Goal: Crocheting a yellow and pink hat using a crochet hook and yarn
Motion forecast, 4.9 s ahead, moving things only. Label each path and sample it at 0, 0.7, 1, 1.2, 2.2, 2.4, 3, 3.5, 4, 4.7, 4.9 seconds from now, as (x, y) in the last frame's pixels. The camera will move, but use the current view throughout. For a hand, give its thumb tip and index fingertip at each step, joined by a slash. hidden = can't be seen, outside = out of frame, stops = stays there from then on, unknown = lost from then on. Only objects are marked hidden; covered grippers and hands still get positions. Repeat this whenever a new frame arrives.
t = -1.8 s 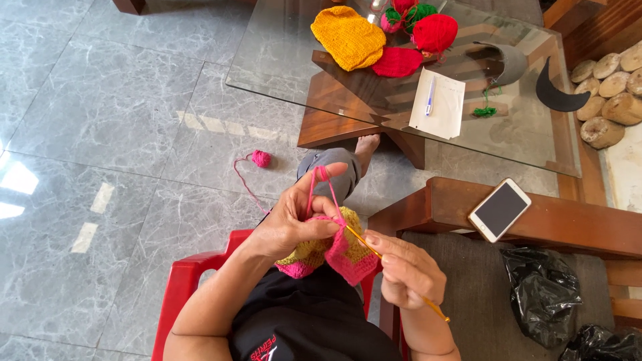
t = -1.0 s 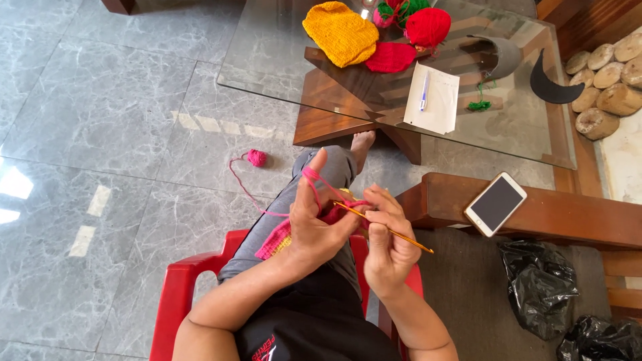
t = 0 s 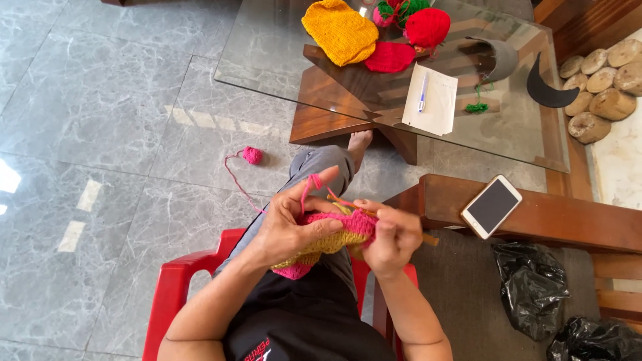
gold crochet hook: (384, 219) (380, 195) (388, 209) (391, 220) (389, 240) (386, 220) (361, 222) (386, 246) (398, 238) (363, 220) (357, 223)
yellow and pink crocheted hat: (326, 240) (319, 237) (322, 239) (322, 239) (308, 243) (309, 243) (304, 228) (313, 242) (314, 242) (306, 228) (311, 235)
left hand: (344, 228)/(338, 169) (330, 229)/(341, 183) (328, 231)/(342, 190) (325, 227)/(341, 192) (335, 227)/(336, 202) (340, 233)/(342, 203) (349, 220)/(305, 152) (342, 227)/(307, 145) (333, 230)/(325, 160) (354, 222)/(314, 155) (348, 223)/(312, 154)
right hand: (385, 218)/(375, 217) (390, 191)/(381, 193) (394, 207)/(387, 207) (392, 220)/(385, 219) (392, 241)/(380, 234) (390, 216)/(381, 218) (349, 223)/(348, 222) (378, 250)/(371, 238) (407, 243)/(395, 232) (358, 224)/(355, 221) (350, 231)/(350, 224)

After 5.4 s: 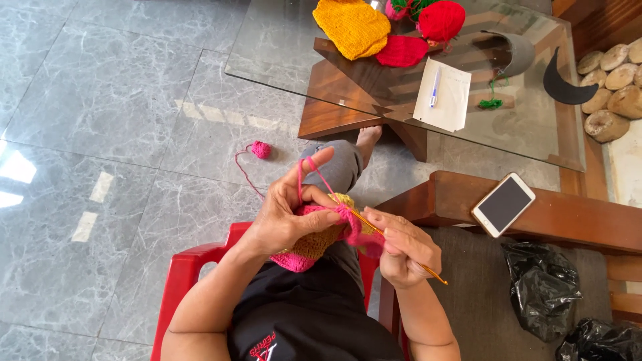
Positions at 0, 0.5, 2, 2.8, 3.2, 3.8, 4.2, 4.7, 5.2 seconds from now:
gold crochet hook: (393, 243) (391, 247) (390, 262) (401, 257) (381, 230) (393, 222) (381, 227) (392, 221) (398, 238)
yellow and pink crocheted hat: (319, 238) (320, 239) (323, 243) (328, 247) (317, 224) (337, 233) (330, 240) stops
left hand: (340, 221)/(328, 151) (350, 233)/(347, 154) (332, 221)/(330, 159) (332, 240)/(350, 189) (364, 215)/(333, 157) (343, 231)/(319, 156) (342, 233)/(334, 167) (334, 233)/(338, 179) (334, 225)/(339, 183)
right hand: (394, 252)/(383, 237) (387, 255)/(382, 243) (388, 262)/(386, 257) (409, 260)/(395, 256) (382, 228)/(372, 224) (389, 221)/(382, 218) (382, 229)/(373, 226) (411, 218)/(396, 218) (402, 235)/(393, 232)

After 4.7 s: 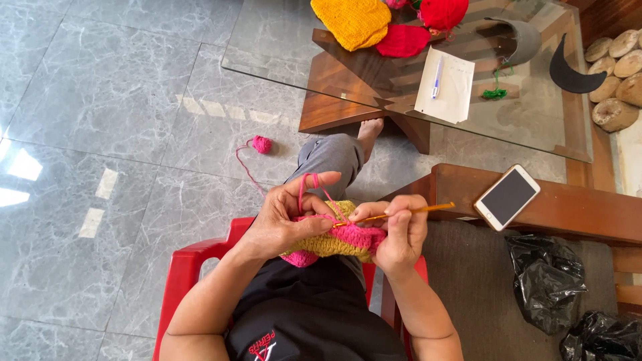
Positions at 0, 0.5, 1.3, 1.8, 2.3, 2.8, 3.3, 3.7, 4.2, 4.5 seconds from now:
gold crochet hook: (392, 216) (398, 233) (395, 238) (404, 207) (395, 235) (376, 233) (408, 234) (365, 221) (385, 245) (390, 256)
yellow and pink crocheted hat: (329, 239) (330, 234) (319, 233) (336, 229) (331, 229) (328, 226) (323, 232) (313, 221) (320, 232) (323, 235)
left hand: (333, 228)/(337, 174) (334, 220)/(338, 177) (335, 219)/(333, 193) (332, 210)/(332, 208) (367, 231)/(313, 146) (344, 225)/(305, 143) (341, 223)/(323, 150) (351, 214)/(315, 150) (343, 225)/(324, 149) (330, 233)/(332, 161)
right hand: (411, 212)/(397, 212) (403, 230)/(393, 227) (411, 246)/(397, 235) (416, 202)/(401, 205) (397, 238)/(395, 235) (372, 236)/(368, 229) (417, 241)/(400, 230) (359, 224)/(356, 220) (376, 254)/(371, 239) (392, 265)/(382, 250)

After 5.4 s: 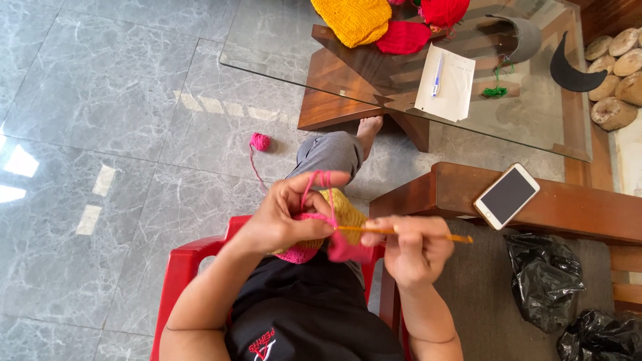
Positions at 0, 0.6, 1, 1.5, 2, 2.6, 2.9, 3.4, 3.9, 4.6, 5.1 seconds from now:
gold crochet hook: (402, 233) (358, 184) (330, 191) (366, 145) (360, 169) (373, 176) (376, 184) (348, 204) (377, 198) (360, 202) (372, 208)
yellow and pink crocheted hat: (323, 231) (312, 222) (302, 258) (317, 216) (313, 223) (301, 237) stops
left hand: (336, 233)/(345, 177) (316, 200)/(313, 196) (314, 191)/(276, 205) (339, 151)/(336, 153) (329, 175)/(317, 123) (318, 199)/(320, 160) (317, 200)/(321, 163) (327, 197)/(324, 162) (325, 201)/(320, 180) (335, 196)/(291, 134) (331, 200)/(296, 130)
right hand: (408, 233)/(395, 231) (329, 224)/(340, 202) (377, 217)/(373, 214) (354, 147)/(354, 131) (339, 162)/(334, 156) (365, 175)/(354, 177) (357, 184)/(348, 185) (334, 203)/(333, 198) (362, 195)/(352, 196) (347, 200)/(339, 190) (367, 212)/(357, 198)

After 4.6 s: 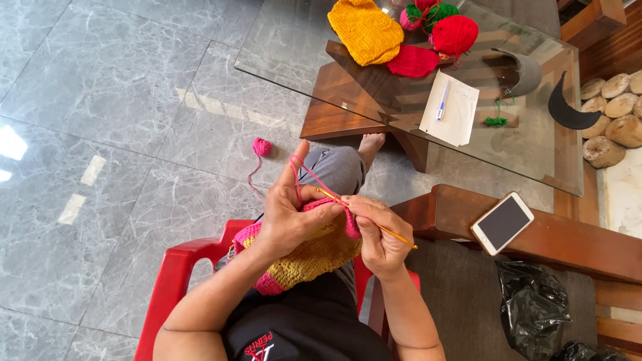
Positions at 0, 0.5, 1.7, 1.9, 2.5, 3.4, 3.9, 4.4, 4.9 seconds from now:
gold crochet hook: (367, 219) (378, 226) (360, 223) (373, 232) (396, 243) (388, 204) (382, 222) (367, 222) (393, 214)
left hand: (341, 210)/(303, 145) (337, 214)/(308, 142) (348, 213)/(326, 150) (335, 205)/(319, 148) (333, 227)/(338, 170) (337, 225)/(322, 152) (337, 226)/(329, 158) (334, 225)/(323, 158) (329, 222)/(332, 167)
right hand: (355, 216)/(347, 205) (373, 230)/(363, 214) (351, 226)/(350, 218) (362, 235)/(359, 223) (395, 247)/(382, 237) (393, 200)/(377, 204) (381, 214)/(368, 219) (361, 223)/(358, 219) (408, 211)/(391, 210)

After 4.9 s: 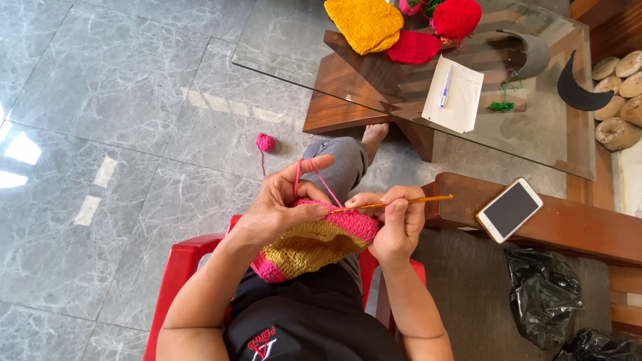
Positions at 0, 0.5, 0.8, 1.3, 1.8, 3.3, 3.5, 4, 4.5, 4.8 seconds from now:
gold crochet hook: (392, 204) (352, 231) (388, 244) (391, 207) (401, 214) (404, 224) (378, 225) (382, 231) (395, 248) (394, 213)
left hand: (327, 214)/(329, 159) (339, 217)/(329, 154) (328, 210)/(326, 166) (340, 225)/(333, 156) (318, 193)/(296, 133) (348, 219)/(336, 150) (351, 215)/(327, 145) (338, 210)/(325, 145) (321, 217)/(333, 175) (339, 211)/(340, 166)
right hand: (406, 200)/(390, 200) (340, 234)/(344, 228) (383, 253)/(364, 230) (399, 207)/(383, 205) (416, 216)/(398, 214) (403, 226)/(389, 217) (367, 223)/(364, 215) (371, 235)/(370, 222) (399, 253)/(386, 241) (397, 212)/(388, 209)

